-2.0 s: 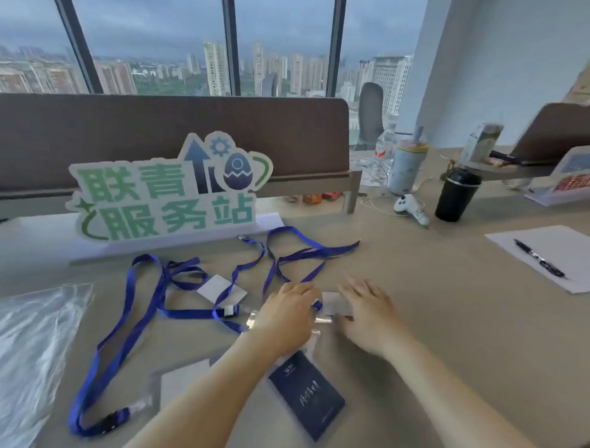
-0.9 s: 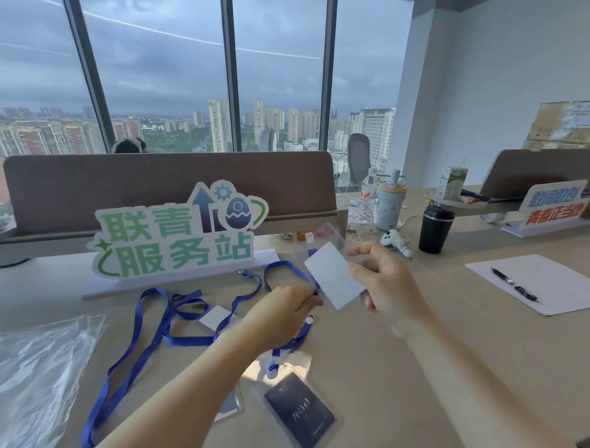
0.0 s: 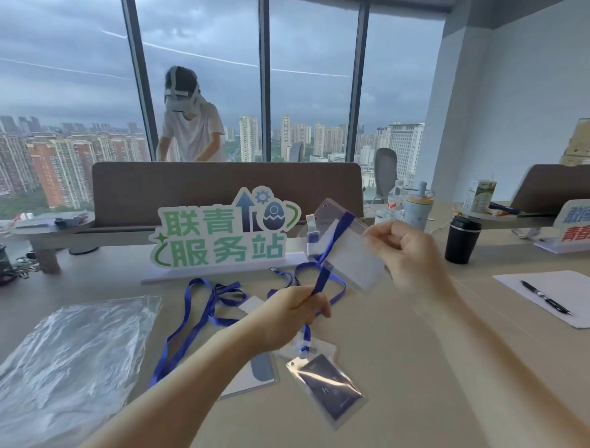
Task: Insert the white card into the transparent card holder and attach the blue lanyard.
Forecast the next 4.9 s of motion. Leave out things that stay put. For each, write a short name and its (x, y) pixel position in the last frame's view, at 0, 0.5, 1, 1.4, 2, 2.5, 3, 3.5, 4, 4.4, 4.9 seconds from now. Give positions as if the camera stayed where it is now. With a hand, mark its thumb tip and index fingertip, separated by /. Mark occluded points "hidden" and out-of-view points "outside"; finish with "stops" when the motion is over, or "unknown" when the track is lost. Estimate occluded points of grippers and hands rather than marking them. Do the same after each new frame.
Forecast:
white card badge with blue lanyard: (350, 254) (319, 328) (309, 269) (285, 291) (214, 349) (199, 400) (198, 376) (172, 379) (159, 332) (213, 384) (176, 389)
transparent zip bag: (78, 365) (78, 365) (78, 365) (78, 365) (78, 365) (129, 354) (158, 364) (156, 361) (186, 291) (227, 296) (228, 309)
left hand: (321, 293)/(328, 318) (285, 288)/(286, 293) (282, 282)/(294, 273) (255, 285)/(264, 290) (27, 446)/(51, 412) (109, 380)/(121, 381) (158, 378)/(179, 363) (154, 386)/(174, 375) (75, 280)/(83, 262) (100, 238)/(104, 224) (170, 234)/(165, 226)
right hand: (366, 238)/(365, 240) (313, 307)/(305, 305) (316, 255)/(314, 257) (286, 257)/(281, 264) (199, 312)/(196, 321) (180, 362)/(181, 367) (198, 356)/(191, 366) (209, 343)/(214, 336) (214, 239)/(208, 236) (251, 194)/(242, 192) (178, 234)/(190, 244)

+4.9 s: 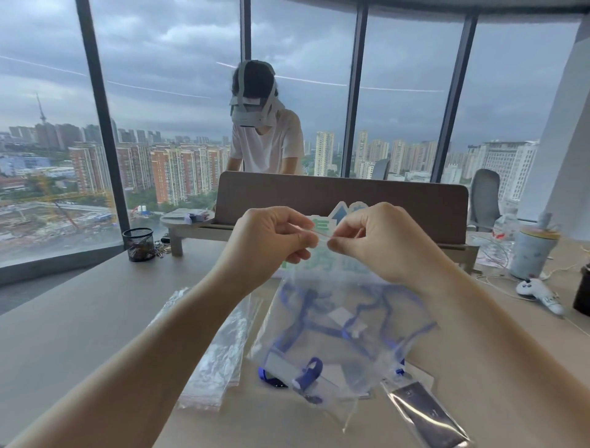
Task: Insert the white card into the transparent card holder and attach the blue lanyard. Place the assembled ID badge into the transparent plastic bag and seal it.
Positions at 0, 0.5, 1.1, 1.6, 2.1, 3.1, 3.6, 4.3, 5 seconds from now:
white card badge with blue lanyard: (297, 374) (313, 393) (271, 372) (204, 374) (110, 292) (107, 316) stops
white and grey-blue card badge with blue lanyard: (337, 381) (337, 381) (337, 381) (337, 381) (337, 381) (337, 381) (333, 382) (368, 309) (377, 353)
transparent zip bag: (327, 314) (336, 324) (304, 307) (199, 304) (71, 252) (93, 354) stops
left hand: (315, 238)/(313, 231) (324, 242)/(324, 244) (254, 219)/(256, 219) (143, 219)/(140, 219) (10, 219)/(11, 218) (294, 364)/(297, 364) (309, 386)/(293, 374) (311, 298)/(327, 306) (344, 309)/(343, 322)
right hand: (322, 239)/(333, 249) (322, 239)/(324, 242) (350, 241)/(353, 252) (270, 222)/(277, 237) (135, 215)/(139, 224) (346, 365)/(344, 357) (325, 399)/(339, 368) (377, 303)/(361, 306) (380, 337)/(364, 330)

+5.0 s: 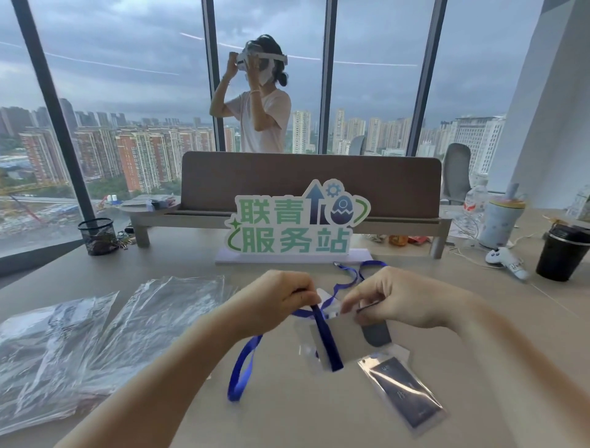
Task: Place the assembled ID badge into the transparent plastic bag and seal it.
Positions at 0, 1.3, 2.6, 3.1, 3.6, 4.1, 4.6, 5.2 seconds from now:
white and grey-blue card badge with blue lanyard: (350, 337) (341, 291) (289, 350) (296, 343) (309, 403) (290, 378) (270, 357) (266, 316)
transparent zip bag: (155, 333) (155, 333) (167, 334) (196, 335) (247, 350) (257, 336) (253, 337) (284, 273)
left hand: (316, 293)/(315, 306) (314, 300)/(330, 301) (158, 395)/(165, 372) (229, 351)/(231, 353) (259, 365)/(273, 355) (261, 363)/(283, 351) (256, 361)/(278, 352) (221, 230)/(221, 222)
right hand: (353, 319)/(338, 314) (352, 278)/(343, 275) (282, 310)/(278, 311) (301, 303)/(299, 312) (301, 363)/(306, 370) (309, 353)/(303, 364) (310, 335)/(313, 334) (345, 206)/(340, 203)

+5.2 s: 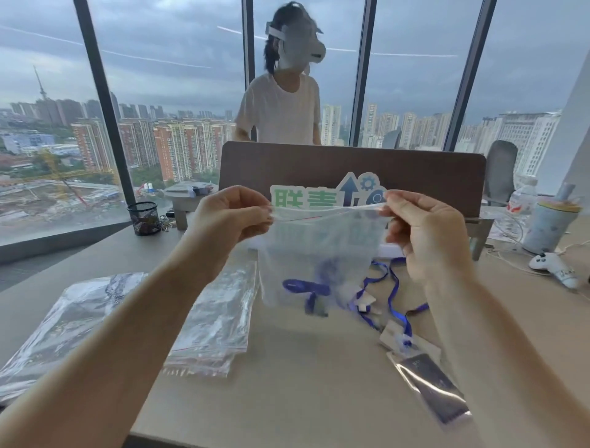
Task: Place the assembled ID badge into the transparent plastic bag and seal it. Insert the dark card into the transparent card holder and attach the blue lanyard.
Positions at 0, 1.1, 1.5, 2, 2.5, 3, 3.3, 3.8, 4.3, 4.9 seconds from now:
white and grey-blue card badge with blue lanyard: (309, 296) (326, 354) (327, 354) (303, 362) (269, 341) (200, 365) (116, 271) (113, 286) (125, 281) (125, 281)
transparent zip bag: (321, 260) (352, 293) (353, 298) (332, 296) (293, 281) (169, 284) (81, 220) (45, 321) (189, 279) (189, 279)
left hand: (268, 213)/(269, 206) (331, 213)/(331, 217) (335, 218)/(335, 223) (292, 203)/(296, 210) (224, 195)/(227, 201) (116, 206)/(115, 210) (18, 165)/(12, 164) (22, 337)/(23, 344) (268, 325)/(264, 333) (401, 345)/(409, 343)
right hand: (388, 196)/(384, 193) (345, 216)/(348, 219) (343, 217)/(346, 226) (367, 222)/(367, 233) (367, 219)/(369, 229) (241, 190)/(247, 201) (155, 165)/(158, 173) (134, 326)/(139, 326) (306, 330)/(311, 334) (422, 388)/(446, 364)

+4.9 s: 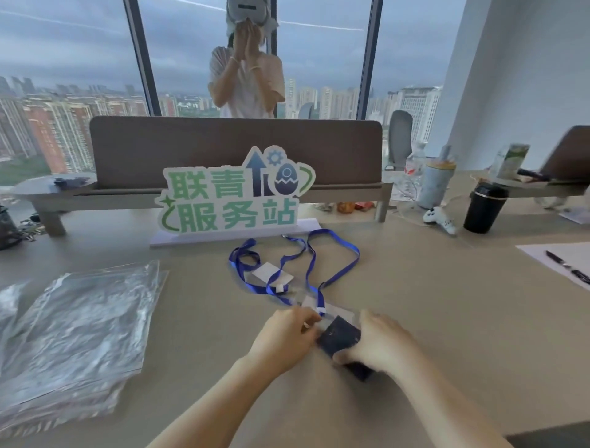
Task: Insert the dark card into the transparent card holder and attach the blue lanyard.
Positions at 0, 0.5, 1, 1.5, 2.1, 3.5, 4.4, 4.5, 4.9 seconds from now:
dark card badge with blue lanyard: (348, 347) (399, 302) (415, 263) (374, 246) (369, 309) (339, 248) (198, 309) (184, 314) (160, 327)
left hand: (314, 320)/(322, 315) (333, 262)/(351, 277) (316, 266)/(313, 258) (332, 268)/(353, 287) (331, 258)/(330, 270) (299, 267)/(312, 270) (111, 346)/(126, 332) (78, 388)/(97, 354) (76, 385)/(79, 368)
right hand: (335, 357)/(356, 327) (399, 291)/(401, 289) (409, 253)/(413, 256) (381, 239)/(384, 244) (362, 289)/(349, 281) (345, 232)/(344, 227) (202, 287)/(202, 296) (193, 291)/(191, 303) (174, 295)/(160, 302)

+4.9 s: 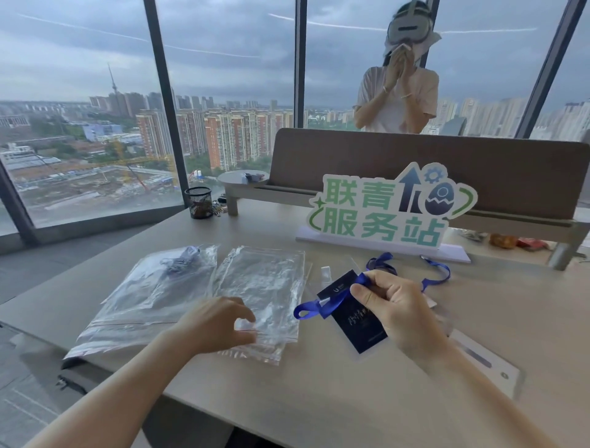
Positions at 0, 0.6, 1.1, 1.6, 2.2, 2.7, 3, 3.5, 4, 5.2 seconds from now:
dark card badge with blue lanyard: (354, 311) (357, 336) (354, 362) (336, 346) (344, 301) (369, 362) (363, 362) (356, 367) (353, 364) (178, 258)
transparent zip bag: (260, 294) (301, 322) (326, 325) (334, 325) (353, 276) (395, 284) (401, 305) (398, 307) (388, 300) (199, 205)
left hand: (256, 333)/(256, 321) (294, 327)/(309, 325) (329, 318)/(339, 319) (339, 321)/(348, 320) (305, 264)/(304, 260) (332, 189)/(344, 182) (396, 213)/(387, 207) (397, 208)/(394, 215) (368, 199)/(369, 204) (130, 140)/(127, 140)
right hand: (353, 287)/(345, 289) (356, 310)/(347, 313) (348, 331)/(352, 348) (399, 306)/(395, 318) (413, 242)/(407, 242) (484, 183)/(483, 177) (409, 207)/(412, 196) (403, 207)/(408, 216) (418, 211)/(434, 228) (238, 128)/(243, 138)

